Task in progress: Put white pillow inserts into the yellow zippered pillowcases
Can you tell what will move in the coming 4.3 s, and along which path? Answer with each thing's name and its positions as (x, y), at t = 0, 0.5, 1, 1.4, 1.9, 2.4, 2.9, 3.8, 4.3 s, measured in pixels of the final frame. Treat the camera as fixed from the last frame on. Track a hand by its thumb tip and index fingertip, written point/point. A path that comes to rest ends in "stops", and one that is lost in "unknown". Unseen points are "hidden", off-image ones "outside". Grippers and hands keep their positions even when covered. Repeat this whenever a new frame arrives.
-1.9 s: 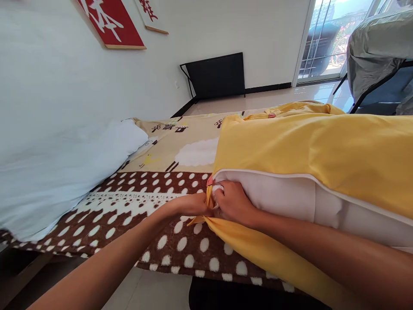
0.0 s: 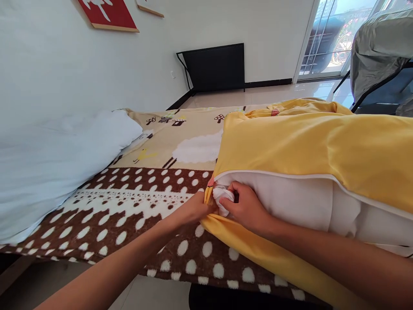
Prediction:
yellow zippered pillowcase: (316, 158) (317, 155) (314, 157) (315, 157) (313, 158) (310, 156) (310, 155) (307, 154) (305, 156)
white pillow insert: (310, 202) (311, 202) (309, 205) (311, 204) (310, 203) (307, 200) (305, 200) (303, 204) (301, 203)
left hand: (214, 211)/(217, 210) (212, 193)/(214, 187) (226, 217)/(225, 207) (222, 205)/(221, 199) (212, 199)/(214, 189) (208, 200)/(213, 187) (198, 213)/(208, 190) (192, 219)/(209, 191) (202, 216)/(201, 218)
right hand: (221, 198)/(230, 201) (231, 189)/(230, 193) (229, 193)/(231, 197) (228, 190)/(231, 196) (225, 188)/(225, 195) (225, 196)/(229, 199) (225, 192)/(228, 196) (214, 201)/(220, 199) (209, 216)/(202, 219)

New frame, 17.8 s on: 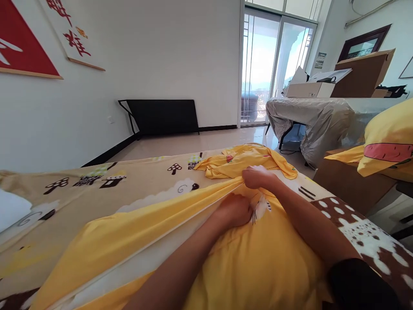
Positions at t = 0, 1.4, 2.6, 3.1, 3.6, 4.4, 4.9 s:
yellow zippered pillowcase: (200, 220) (205, 212) (200, 208) stops
white pillow insert: (155, 252) (170, 246) (164, 252) (163, 253) (167, 253) (167, 254) (170, 252)
left hand: (253, 207)/(247, 214) (263, 187)/(265, 185) (258, 181)/(264, 179) (261, 184)/(263, 177) (260, 178)/(264, 174) (267, 190)/(271, 187) (265, 193)/(269, 196)
right hand: (250, 182)/(247, 181) (265, 179)/(257, 174) (267, 179)/(258, 173) (264, 182)/(255, 174) (267, 179)/(260, 172) stops

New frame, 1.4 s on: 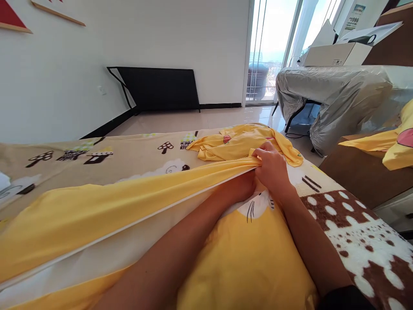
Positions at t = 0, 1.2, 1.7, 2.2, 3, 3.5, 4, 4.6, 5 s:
yellow zippered pillowcase: (184, 202) (179, 197) (178, 198) (177, 199) (175, 201) (173, 202) (172, 202) stops
white pillow insert: (132, 243) (130, 246) (128, 249) (127, 252) (124, 255) (122, 257) (119, 259) stops
left hand: (258, 177)/(262, 174) (254, 169)/(261, 166) (257, 172)/(261, 163) (256, 166)/(261, 161) (263, 181)/(269, 178) (259, 186)/(264, 190) (261, 176)/(269, 166) (256, 174)/(261, 161) unknown

